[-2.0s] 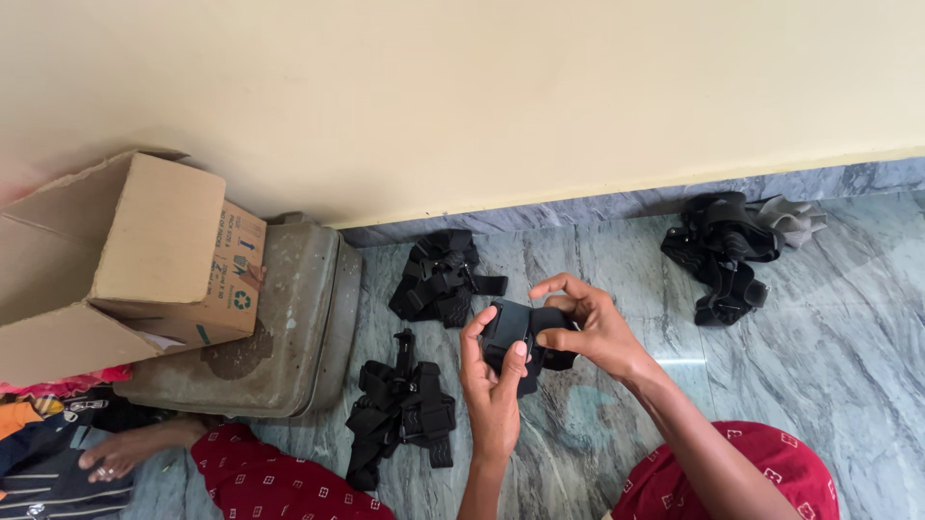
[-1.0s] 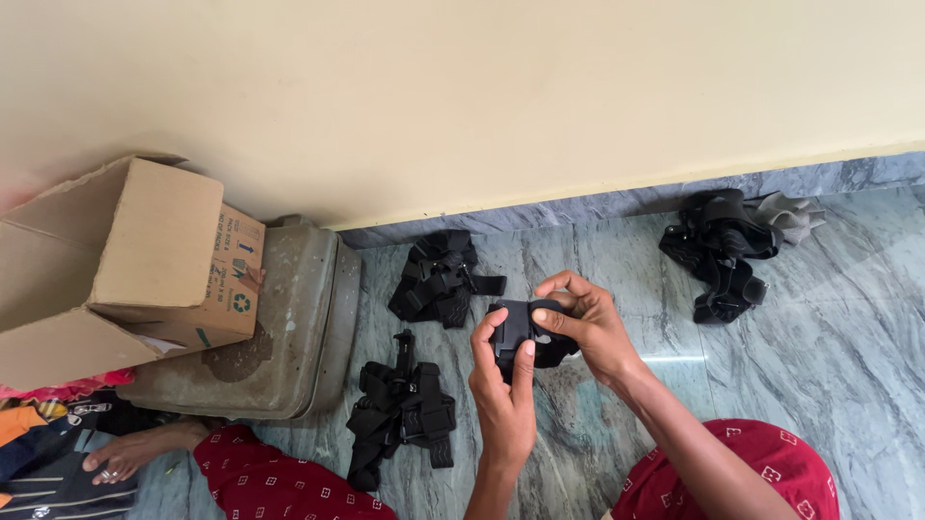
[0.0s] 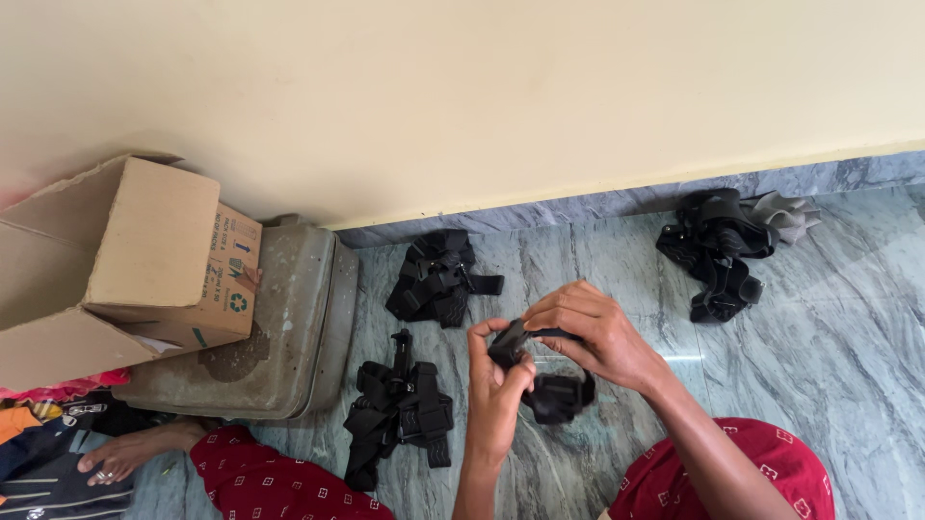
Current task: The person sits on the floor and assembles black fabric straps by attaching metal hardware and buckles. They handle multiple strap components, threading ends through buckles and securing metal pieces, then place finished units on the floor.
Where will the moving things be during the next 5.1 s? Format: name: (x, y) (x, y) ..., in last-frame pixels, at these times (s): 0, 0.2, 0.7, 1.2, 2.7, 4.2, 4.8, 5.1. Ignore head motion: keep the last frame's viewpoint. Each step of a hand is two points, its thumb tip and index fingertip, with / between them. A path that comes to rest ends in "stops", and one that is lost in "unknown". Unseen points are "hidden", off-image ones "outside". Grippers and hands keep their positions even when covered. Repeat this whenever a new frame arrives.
black fabric strap with buckle and mount plate: (526, 350) (534, 351) (528, 353) (532, 356) (545, 364) (539, 371) stops
left hand: (528, 360)/(512, 322) (519, 343)/(500, 325) (512, 338)/(512, 330) (519, 340)/(517, 334) (532, 343)/(530, 333) (535, 365)/(524, 353) stops
right hand: (539, 342)/(536, 327) (548, 332)/(546, 318) (547, 332)/(538, 335) (548, 343)/(542, 337) (545, 351)/(549, 343) (553, 358)/(539, 355) (553, 359)/(538, 350) (548, 370)/(538, 348)

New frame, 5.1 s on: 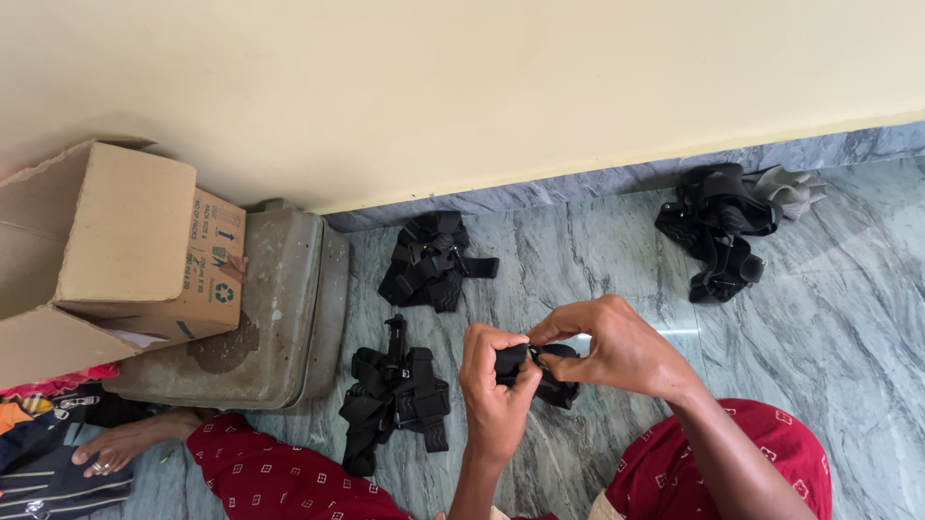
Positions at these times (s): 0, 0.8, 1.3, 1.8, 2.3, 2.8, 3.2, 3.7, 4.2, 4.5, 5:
black fabric strap with buckle and mount plate: (541, 365) (542, 372) (535, 368) (529, 357) (528, 354) (495, 335) (529, 327) (520, 333) (510, 350) (500, 352) (541, 373)
left hand: (532, 358)/(520, 342) (531, 363)/(520, 350) (532, 357)/(521, 341) (525, 350)/(515, 320) (526, 355)/(513, 323) (491, 356)/(486, 355) (519, 354)/(492, 338) (513, 346)/(506, 350) (498, 342)/(511, 340) (475, 341)/(477, 327) (530, 365)/(517, 393)
right hand: (547, 363)/(536, 340) (546, 351)/(534, 344) (544, 341)/(544, 343) (550, 344)/(537, 319) (565, 316)/(536, 303) (538, 332)/(540, 320) (533, 316)/(533, 323) (527, 321)/(521, 329) (528, 355)/(518, 339) (524, 370)/(548, 359) (544, 356)/(553, 345)

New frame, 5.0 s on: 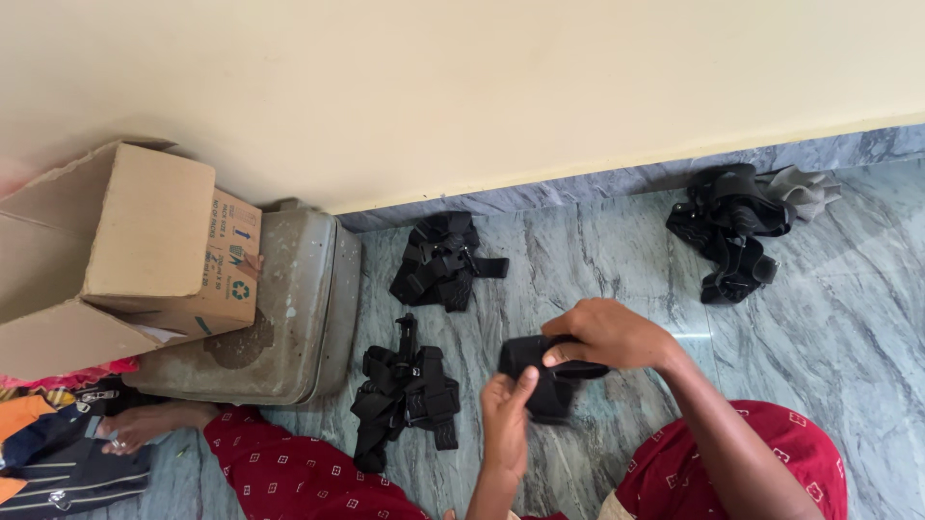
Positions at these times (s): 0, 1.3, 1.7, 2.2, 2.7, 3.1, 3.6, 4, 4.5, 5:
black fabric strap with buckle and mount plate: (543, 370) (365, 356) stops
black fabric strap with buckle and mount plate: (726, 247) (726, 247) (755, 255) (291, 506) outside outside outside outside outside outside
left hand: (532, 362)/(519, 390) (553, 382)/(557, 369) (561, 365)/(566, 353) (541, 376)/(488, 327) (470, 353)/(479, 345) (475, 391)/(484, 376) (401, 371)/(444, 358) (448, 378)/(467, 352) (438, 388)/(458, 375) (435, 379)/(456, 364)
right hand: (546, 353)/(555, 342) (733, 248)/(731, 238) (895, 163)/(878, 151) (627, 224)/(601, 228) (557, 264)/(532, 266) (546, 270)/(530, 275) (532, 307)/(520, 316) (540, 334)/(518, 309) (507, 384)/(510, 387) (509, 372)/(501, 368)

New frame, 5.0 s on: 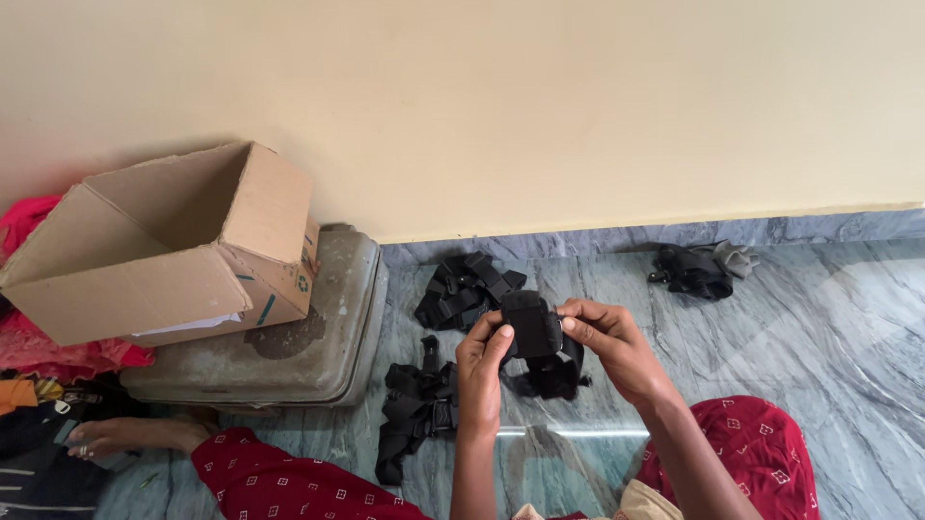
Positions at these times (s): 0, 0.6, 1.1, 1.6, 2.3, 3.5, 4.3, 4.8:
black fabric strap with buckle and mount plate: (535, 337) (523, 319) (545, 323) (552, 336) (546, 354) (537, 354) stops
left hand: (509, 327)/(522, 319) (519, 331)/(512, 303) (505, 322)/(517, 319) (535, 337)/(544, 339) (533, 337)/(539, 338) (527, 340)/(529, 347) (525, 346)/(524, 340) (522, 345)/(527, 337)
right hand: (565, 324)/(553, 327) (553, 321)/(549, 332) (562, 325)/(557, 328) (575, 324)/(578, 337) (557, 337)/(552, 336) (548, 350)/(546, 336) (558, 346)/(552, 336) (552, 354)/(548, 341)

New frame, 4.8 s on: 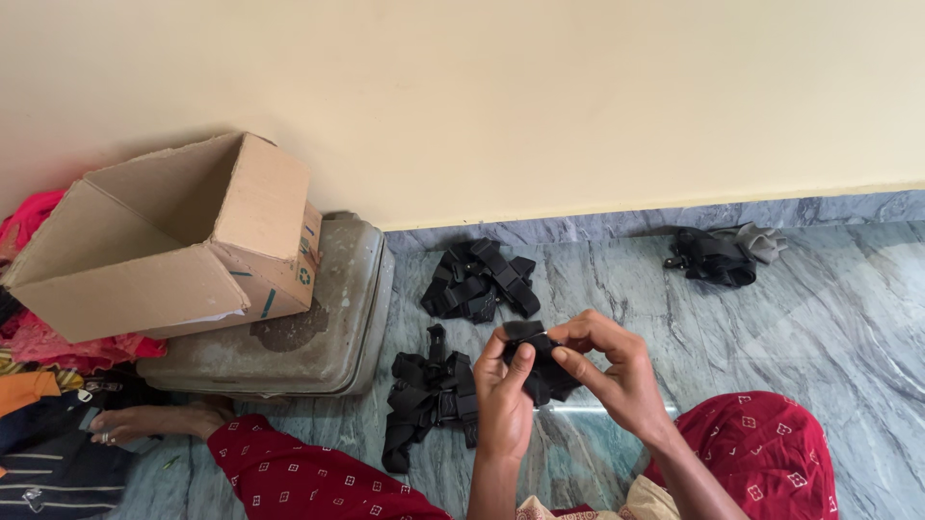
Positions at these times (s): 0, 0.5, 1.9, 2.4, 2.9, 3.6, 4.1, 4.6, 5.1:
black fabric strap with buckle and mount plate: (538, 354) (541, 348) (585, 382) (570, 364) (569, 364) (567, 366) (565, 366) (561, 343) (527, 349)
left hand: (527, 344)/(532, 336) (552, 351)/(549, 345) (552, 352)/(551, 328) (534, 343)/(538, 323) (535, 345)/(541, 335) (536, 346)/(539, 326) (525, 333)/(544, 320) (518, 351)/(534, 334) (503, 350)/(517, 336)
right hand: (557, 354)/(554, 340) (563, 353)/(571, 346) (580, 316)/(548, 324) (578, 342)/(572, 305) (578, 347)/(574, 311) (575, 348)/(572, 317) (571, 349)/(565, 327) (562, 341)/(558, 315) (577, 338)/(573, 326)

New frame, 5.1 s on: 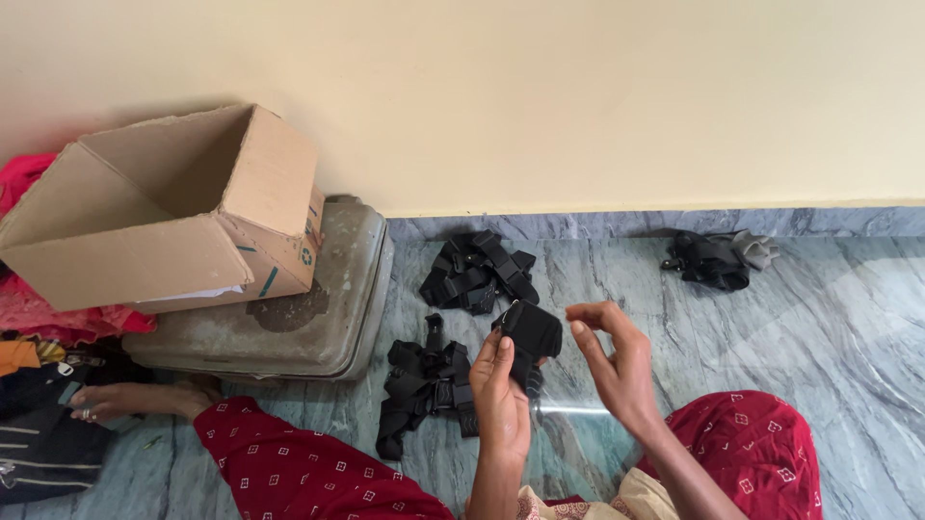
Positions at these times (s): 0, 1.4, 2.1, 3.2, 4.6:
left hand: (506, 337)/(519, 324) (512, 345)/(507, 318) (539, 350)/(524, 338) (544, 328)/(528, 289) (550, 333)/(529, 277)
right hand: (579, 327)/(575, 316) (551, 326)/(550, 334) (561, 330)/(540, 301) (560, 351)/(548, 302) (538, 313)/(540, 299)

